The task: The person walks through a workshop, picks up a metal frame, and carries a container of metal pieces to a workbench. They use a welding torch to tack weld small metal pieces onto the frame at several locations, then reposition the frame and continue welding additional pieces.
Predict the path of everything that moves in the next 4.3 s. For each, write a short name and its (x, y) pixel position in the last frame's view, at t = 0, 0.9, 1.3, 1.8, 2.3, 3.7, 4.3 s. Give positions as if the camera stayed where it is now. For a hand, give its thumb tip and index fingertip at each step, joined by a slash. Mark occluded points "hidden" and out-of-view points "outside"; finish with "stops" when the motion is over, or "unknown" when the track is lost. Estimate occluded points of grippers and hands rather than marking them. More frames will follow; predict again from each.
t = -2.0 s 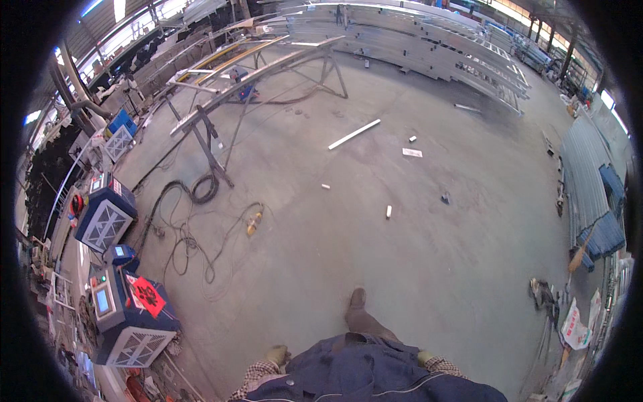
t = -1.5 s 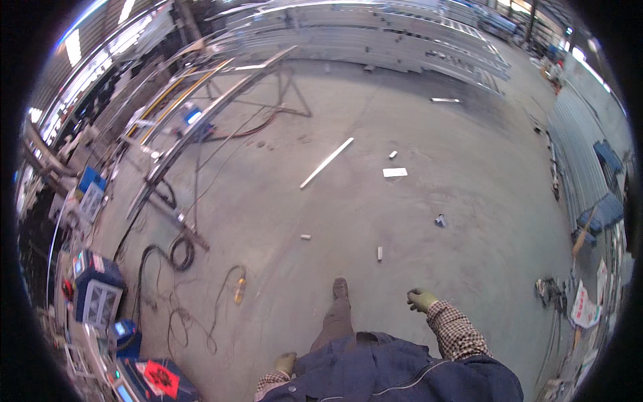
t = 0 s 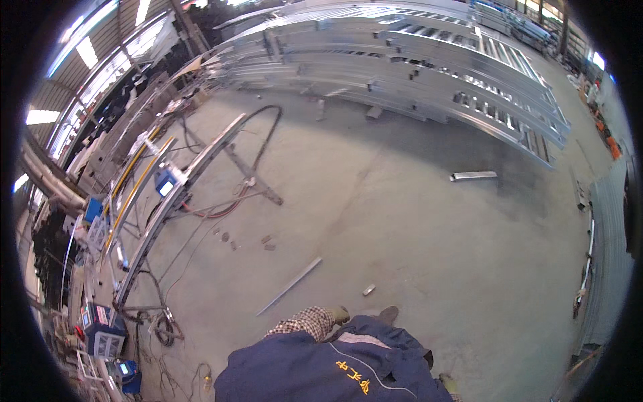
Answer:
left hand: (349, 319)/(347, 320) (480, 223)/(478, 228) (528, 185)/(524, 190) (563, 136)/(560, 138) (553, 112)/(544, 107) (535, 83)/(534, 89) (533, 82)/(535, 88)
right hand: (434, 375)/(437, 374) (555, 270)/(551, 273) (559, 276)/(555, 280) (573, 253)/(572, 255) (597, 203)/(595, 208) (568, 116)/(568, 119) (545, 92)/(545, 95)

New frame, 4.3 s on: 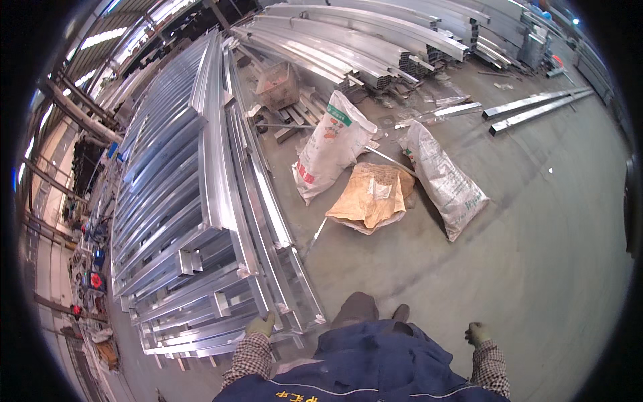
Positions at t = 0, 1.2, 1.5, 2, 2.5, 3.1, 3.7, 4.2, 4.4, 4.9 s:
beige plastic basket with pink rags: (278, 85) (278, 85) (278, 85) (278, 85) (278, 85) (278, 85) (278, 80) (274, 76) (268, 70) (240, 52)
left hand: (273, 310)/(266, 321) (240, 189)/(241, 196) (195, 131)/(192, 134) (189, 101)/(179, 102) (203, 74)/(196, 75) (201, 72)/(195, 70) (199, 76)/(191, 77) (200, 75)/(196, 75) (198, 72)/(194, 71) (208, 55)/(203, 54)
right hand: (470, 325)/(468, 325) (370, 192)/(375, 197) (350, 150)/(354, 155) (331, 124)/(337, 128) (337, 115)/(340, 120) (286, 99)/(289, 106) (298, 94)/(297, 96) (296, 87)/(301, 92) (293, 78)/(295, 82) (270, 53)/(274, 55)

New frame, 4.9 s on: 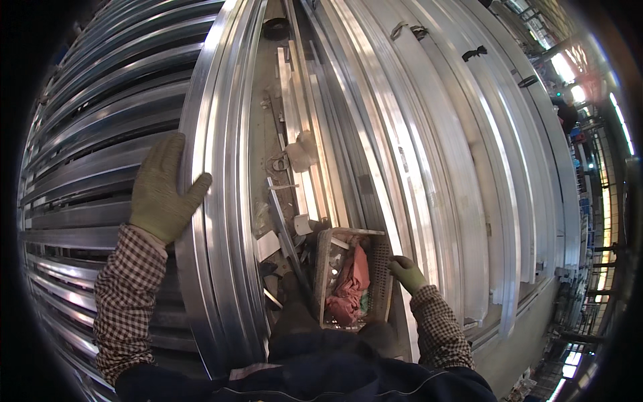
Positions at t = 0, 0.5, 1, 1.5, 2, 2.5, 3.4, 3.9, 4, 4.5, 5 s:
rusty round container of metal pieces: (276, 29) (276, 29) (276, 29) (276, 29) (276, 29) (276, 29) (276, 29) (283, 36) (283, 37) (288, 25) outside
left hand: (202, 178)/(178, 136) (200, 183)/(179, 143) (200, 97)/(179, 65) (204, 69)/(185, 55) (208, 82)/(177, 90) (217, 28)/(191, 32) outside unknown
right hand: (393, 264)/(391, 260) (448, 304)/(446, 305) (394, 204)/(393, 208) (386, 129)/(384, 136) (371, 96)/(371, 105) (350, 38)/(351, 46) (288, 37)/(291, 43) (283, 41)/(287, 47) (282, 43)/(283, 49) (299, 40)/(297, 42) (332, 4)/(332, 9)

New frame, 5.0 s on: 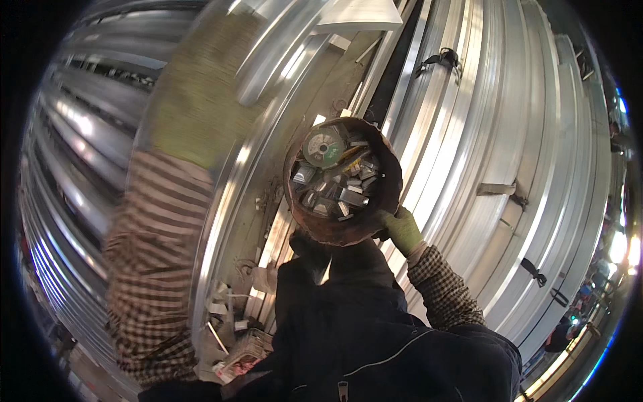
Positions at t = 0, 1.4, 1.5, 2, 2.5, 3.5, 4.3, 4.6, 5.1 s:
rusty round container of metal pieces: (342, 181) (250, 309) (249, 309) (242, 331) (251, 359) (266, 393) outside outside outside
small silver metal piece: hidden (236, 306) (227, 272) hidden hidden hidden hidden hidden hidden
left hand: (274, 85)/(250, 28) (277, 317)/(263, 305) (280, 318)/(267, 307) (272, 326)/(269, 324) (285, 348)/(283, 346) (285, 383)/(282, 382) (265, 393)/(266, 394) outside outside
right hand: (378, 212)/(374, 211) (234, 309)/(226, 291) (227, 275)/(203, 260) (233, 319)/(218, 314) (240, 369)/(236, 365) (167, 385)/(157, 384) outside outside outside

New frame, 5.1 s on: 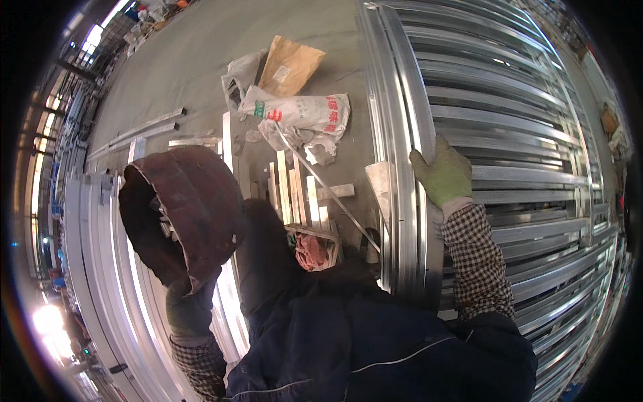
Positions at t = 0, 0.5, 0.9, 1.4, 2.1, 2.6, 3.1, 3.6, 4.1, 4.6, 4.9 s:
rusty round container of metal pieces: (183, 216) (225, 163) (254, 111) (253, 67) (277, 20) outside outside outside outside outside outside
left hand: (183, 281)/(186, 256) (238, 209)/(235, 204) (252, 145)/(248, 141) (243, 86)/(247, 84) (269, 24)/(271, 26) outside outside outside outside outside outside
right hand: (416, 153)/(435, 145) (422, 160)/(438, 148) (416, 36)/(427, 27) (419, 22)/(426, 26) outside outside outside outside outside outside outside

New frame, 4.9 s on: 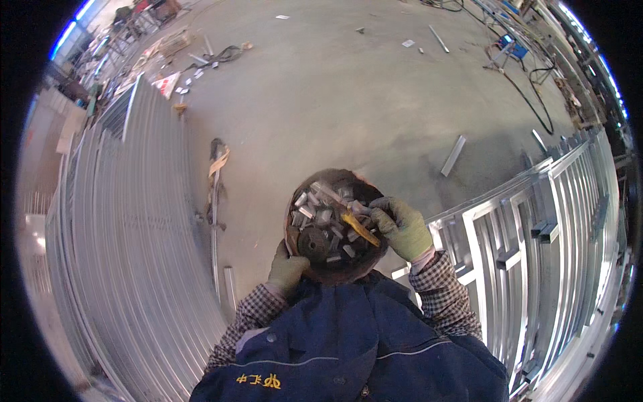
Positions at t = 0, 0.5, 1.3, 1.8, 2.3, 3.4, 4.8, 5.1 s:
rusty round container of metal pieces: (337, 226) (385, 123) (451, 61) (479, 61) (508, 69) (540, 73) (538, 36) (533, 31)
left hand: (308, 261)/(299, 236) (349, 127)/(345, 113) (432, 51)/(428, 52) (465, 51)/(464, 53) (497, 60)/(496, 62) (536, 68)/(534, 69) (539, 37)/(536, 37) (534, 33)/(533, 32)
right hand: (374, 214)/(375, 205) (392, 109)/(396, 109) (450, 55)/(451, 58) (484, 51)/(485, 56) (513, 59)/(513, 65) (549, 70)/(547, 70) (551, 65)/(550, 66) (548, 62)/(547, 64)

